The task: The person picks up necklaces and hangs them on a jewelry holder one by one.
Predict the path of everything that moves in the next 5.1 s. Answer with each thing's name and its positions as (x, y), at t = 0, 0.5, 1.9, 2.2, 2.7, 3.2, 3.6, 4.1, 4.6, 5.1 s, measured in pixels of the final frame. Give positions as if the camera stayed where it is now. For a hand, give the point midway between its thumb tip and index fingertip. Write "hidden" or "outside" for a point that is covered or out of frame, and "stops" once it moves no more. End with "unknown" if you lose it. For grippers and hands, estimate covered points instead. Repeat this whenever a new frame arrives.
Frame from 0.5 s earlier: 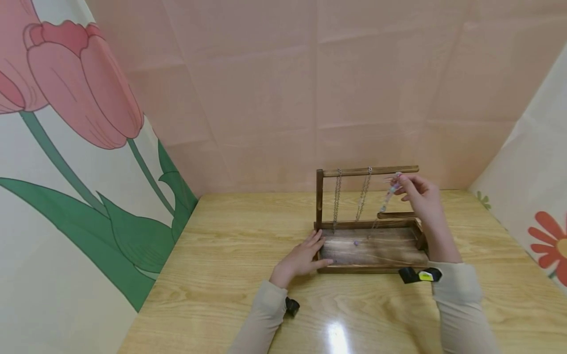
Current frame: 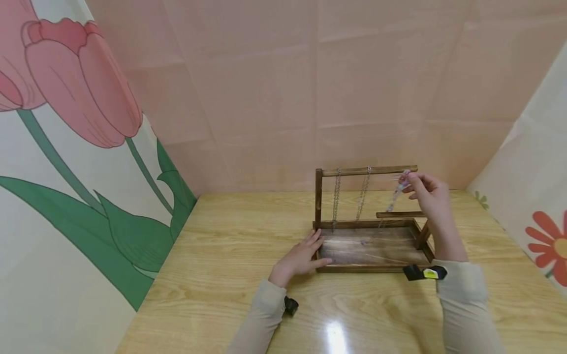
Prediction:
colorful beaded necklace: (394, 200) (406, 198) (414, 198) (414, 196) (411, 194) (407, 193) (404, 192) (399, 192) (393, 194) (390, 195)
right hand: (417, 177) (428, 175) (439, 165) (438, 163) (436, 160) (430, 159) (426, 158) (421, 160) (415, 162) (410, 164)

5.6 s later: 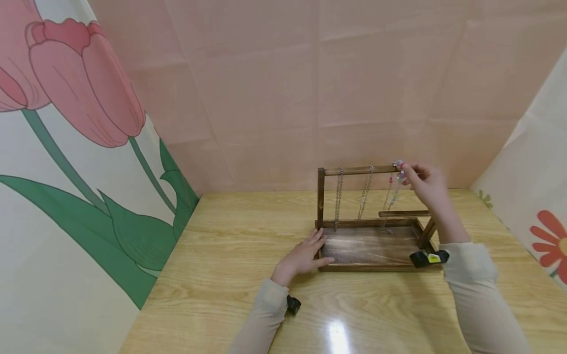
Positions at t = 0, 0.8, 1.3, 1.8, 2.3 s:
right hand: (413, 168) (412, 176) (410, 179) (412, 185) (413, 187)

